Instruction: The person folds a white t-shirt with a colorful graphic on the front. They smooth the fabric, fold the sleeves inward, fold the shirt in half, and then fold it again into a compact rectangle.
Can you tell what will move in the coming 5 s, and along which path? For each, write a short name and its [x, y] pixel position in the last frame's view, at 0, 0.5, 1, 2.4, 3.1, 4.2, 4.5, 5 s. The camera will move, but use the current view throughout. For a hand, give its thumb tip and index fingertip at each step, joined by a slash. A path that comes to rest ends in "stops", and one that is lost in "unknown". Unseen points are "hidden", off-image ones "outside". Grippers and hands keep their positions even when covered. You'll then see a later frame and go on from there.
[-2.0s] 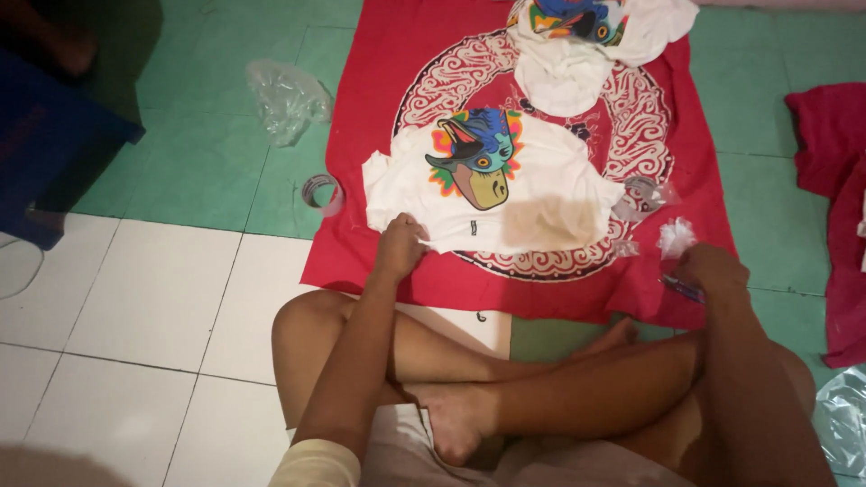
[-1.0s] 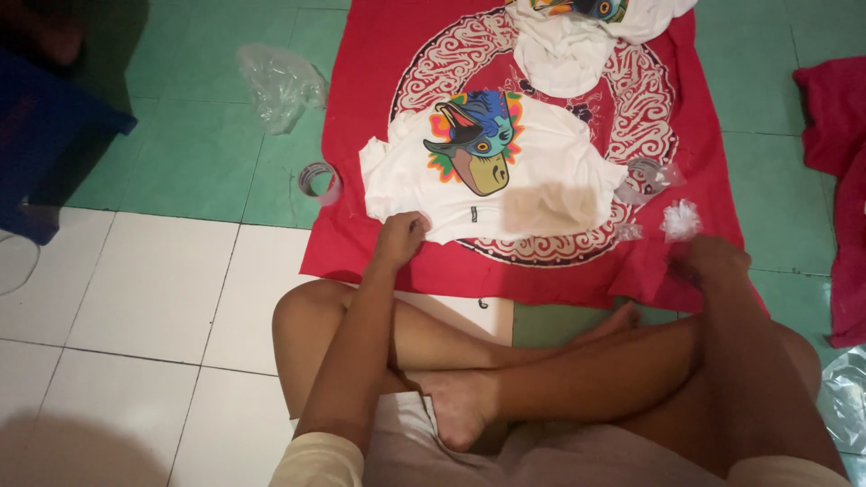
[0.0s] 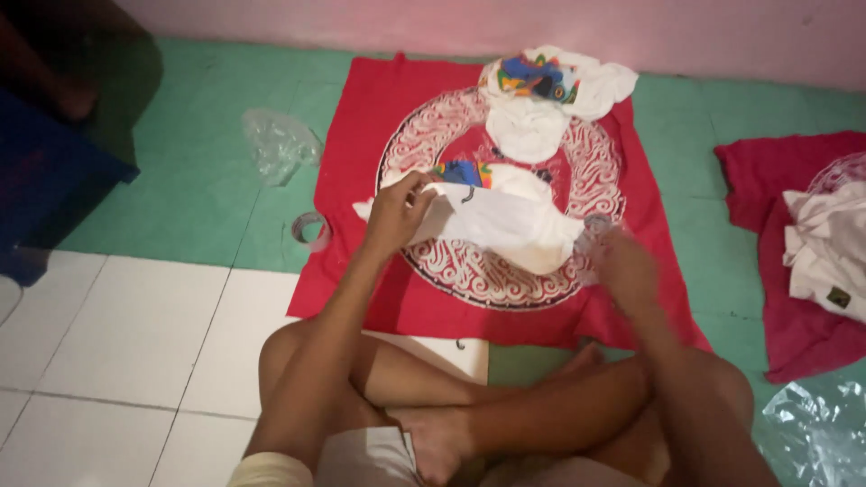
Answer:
white t-shirt with colorful bird graphic: [480, 212] [464, 193] [513, 107] [452, 196] [449, 198] [459, 203] stops
left hand: [435, 193]/[434, 184] [419, 129]/[403, 78] [287, 46]/[289, 44] [399, 257]/[391, 252] [434, 280]/[415, 263] [366, 238]/[359, 206] [372, 235]/[359, 201] [354, 231]/[347, 210]
right hand: [592, 245]/[600, 247] [547, 192]/[563, 170] [736, 60]/[719, 36] [546, 256]/[551, 244] [563, 263]/[574, 247] [601, 221]/[590, 223] [592, 226]/[588, 220] [576, 218]/[573, 207]

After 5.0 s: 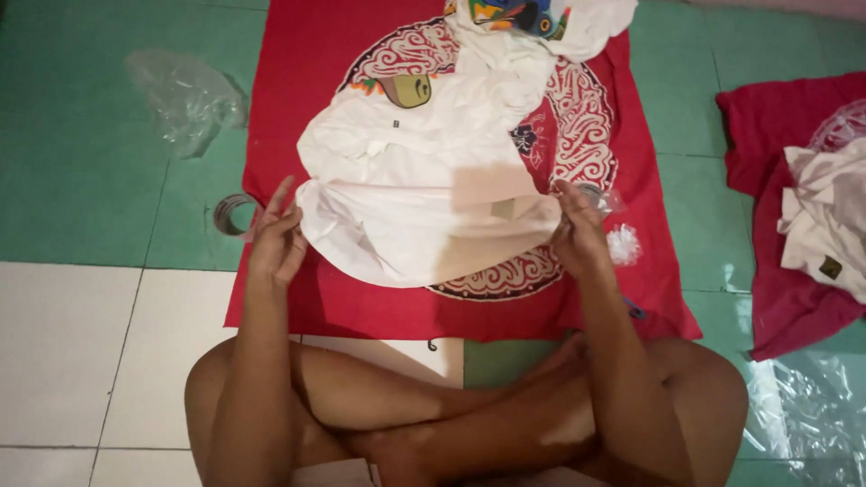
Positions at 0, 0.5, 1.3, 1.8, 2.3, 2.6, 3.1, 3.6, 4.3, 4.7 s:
white t-shirt with colorful bird graphic: [417, 179] [417, 178] [426, 181] [427, 184] [418, 178] [418, 181] [421, 185] [421, 176] [419, 166] [417, 160]
left hand: [297, 213]/[287, 186] [326, 225]/[306, 206] [465, 246]/[470, 238] [449, 252]/[454, 251] [473, 263]/[471, 243] [478, 258]/[478, 248] [404, 256]/[378, 224] [335, 228]/[332, 223] [272, 197]/[270, 170] [265, 193]/[273, 160]
right hand: [564, 196]/[561, 181] [515, 218]/[528, 189] [484, 241]/[478, 208] [485, 241]/[480, 215] [479, 255]/[477, 221] [478, 259]/[474, 221] [513, 230]/[495, 231] [551, 213]/[554, 199] [591, 189]/[585, 184] [600, 189]/[600, 182]

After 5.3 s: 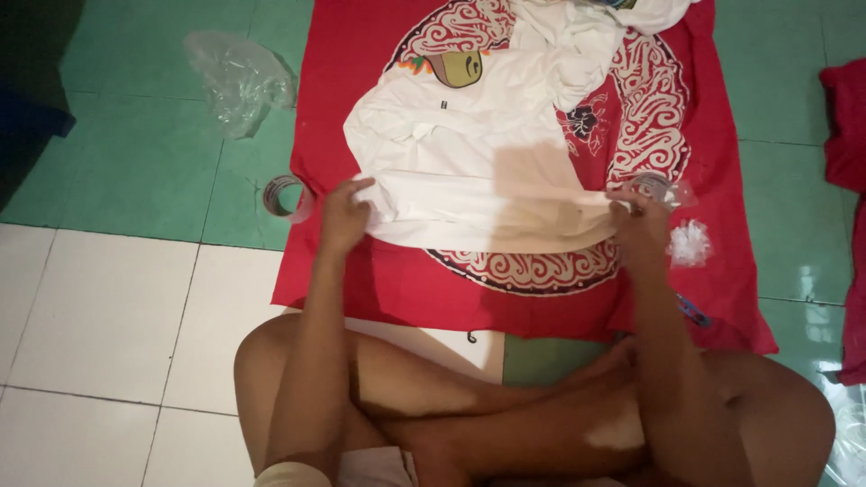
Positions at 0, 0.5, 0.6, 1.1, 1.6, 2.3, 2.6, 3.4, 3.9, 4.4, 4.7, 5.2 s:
white t-shirt with colorful bird graphic: [467, 153] [466, 155] [465, 154] [466, 156] [467, 158] [467, 160] [464, 162] [457, 166] [450, 168] [470, 223] [479, 215] [478, 256]
left hand: [367, 205]/[373, 180] [450, 245]/[450, 241] [448, 249]/[451, 246] [451, 268]/[454, 265] [453, 270]/[457, 267] [454, 249]/[456, 229] [431, 203]/[423, 185] [412, 196]/[407, 192] [424, 177]/[403, 128] [448, 196]/[452, 196] [452, 131]/[459, 124] [502, 105]/[495, 38]
right hand: [610, 204]/[609, 192] [484, 235]/[483, 232] [476, 233]/[480, 231] [472, 237]/[470, 239] [481, 221]/[481, 221] [473, 225]/[474, 224] [582, 169]/[582, 177] [510, 155]/[506, 136] [469, 146]/[469, 140] [492, 250]/[499, 140] [573, 131]/[574, 110] [498, 357]/[544, 174]

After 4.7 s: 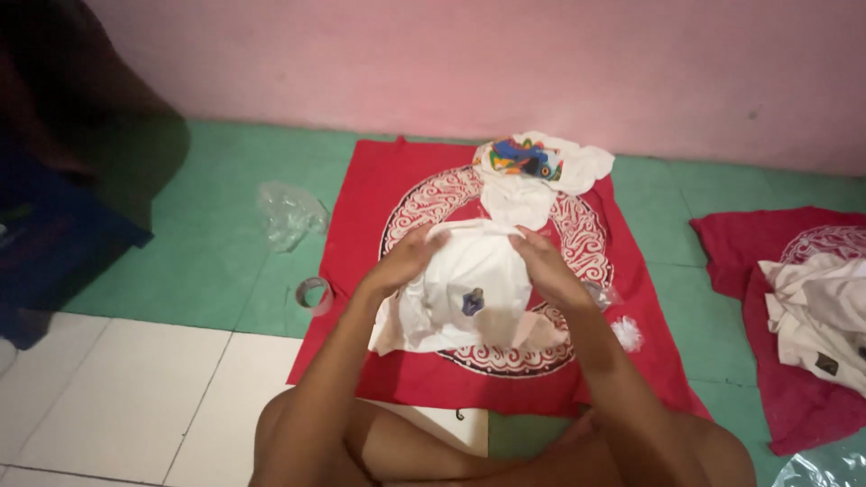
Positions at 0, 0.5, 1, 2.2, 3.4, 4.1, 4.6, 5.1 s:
white t-shirt with colorful bird graphic: [463, 288] [460, 280] [456, 292] [462, 318] [495, 250] [479, 328] [474, 260] [471, 112]
left hand: [446, 228]/[450, 228] [471, 202]/[468, 178] [448, 188]/[449, 167] [459, 224]/[466, 224] [372, 224]/[376, 229] [372, 324]/[379, 308] [345, 157]/[339, 163] [314, 24]/[310, 2]
right hand: [519, 236]/[520, 228] [475, 328]/[491, 227] [522, 230]/[514, 233] [474, 313]/[486, 264] [631, 168]/[622, 170] [523, 344]/[535, 323] [568, 248]/[564, 218] [624, 72]/[627, 63]

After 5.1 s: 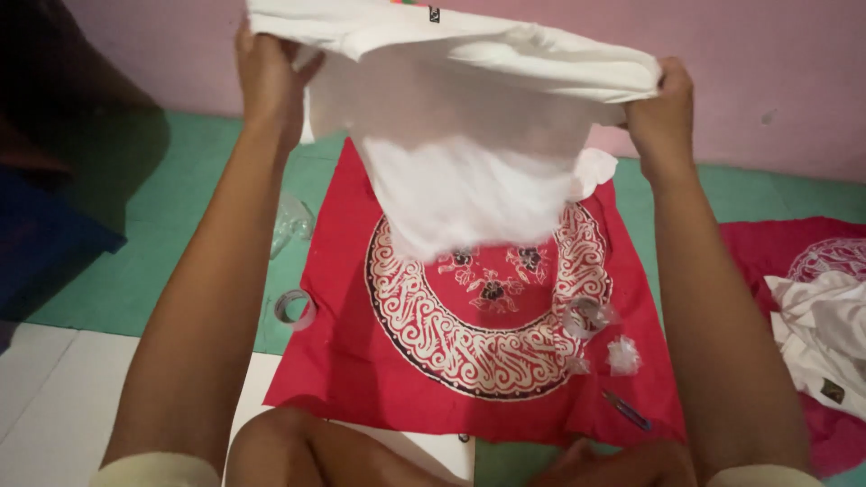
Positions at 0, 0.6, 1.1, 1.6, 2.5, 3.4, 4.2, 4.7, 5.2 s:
white t-shirt with colorful bird graphic: [460, 122] [451, 305] [473, 266] [468, 266] [430, 228] [427, 169] stops
white t-shirt with colorful graphic and orange lettering: [593, 170] [593, 170] [593, 170] [593, 170] [593, 170] [528, 165] [541, 128] [547, 126] [460, 312]
left hand: [276, 26]/outside [315, 351]/[317, 339] [383, 238]/[345, 195] [406, 289]/[404, 301] [354, 154]/[353, 147] [412, 264]/[395, 234] [417, 263]/[397, 234] [454, 263]/[420, 217] [423, 347]/[387, 304]
right hand: [629, 84]/[633, 72] [562, 387]/[550, 355] [568, 246]/[585, 230] [521, 340]/[533, 336] [527, 154]/[530, 152] [522, 196]/[524, 179] [608, 65]/[607, 61] outside [460, 348]/[474, 301]

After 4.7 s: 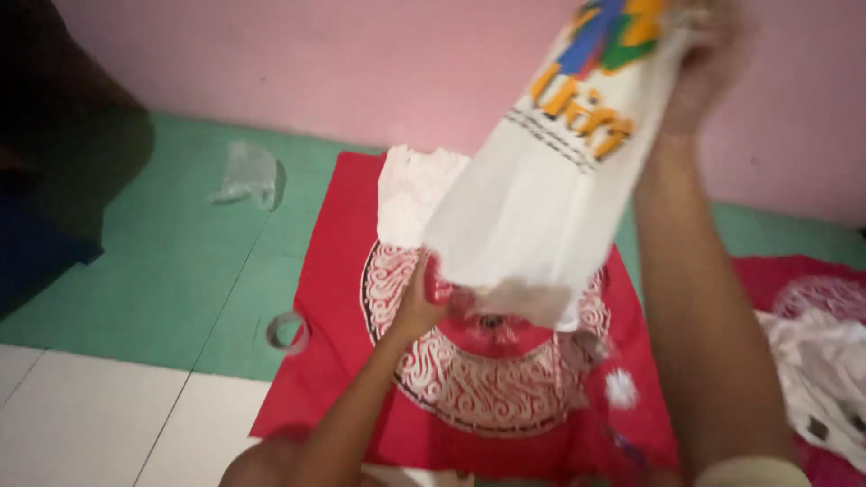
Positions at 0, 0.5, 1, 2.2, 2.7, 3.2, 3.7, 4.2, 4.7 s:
white t-shirt with colorful graphic and orange lettering: [562, 169] [459, 347] [454, 344] [454, 344] [454, 344] [462, 340] [460, 340] [465, 301] [472, 177]
left hand: [458, 301]/[423, 250] [419, 383]/[382, 335] [321, 381]/[326, 323] [333, 408]/[331, 389] [112, 236]/[149, 240] [81, 253]/[106, 267] [217, 221]/[184, 217] [311, 227]/[324, 221] [291, 53]/[312, 32]
right hand: [742, 21]/[740, 16] [461, 390]/[476, 340] [638, 440]/[638, 412] [526, 443]/[520, 429] [539, 462]/[534, 453] [505, 432]/[526, 409] [577, 355]/[577, 347] [666, 299]/[646, 283] [688, 114]/[679, 91]

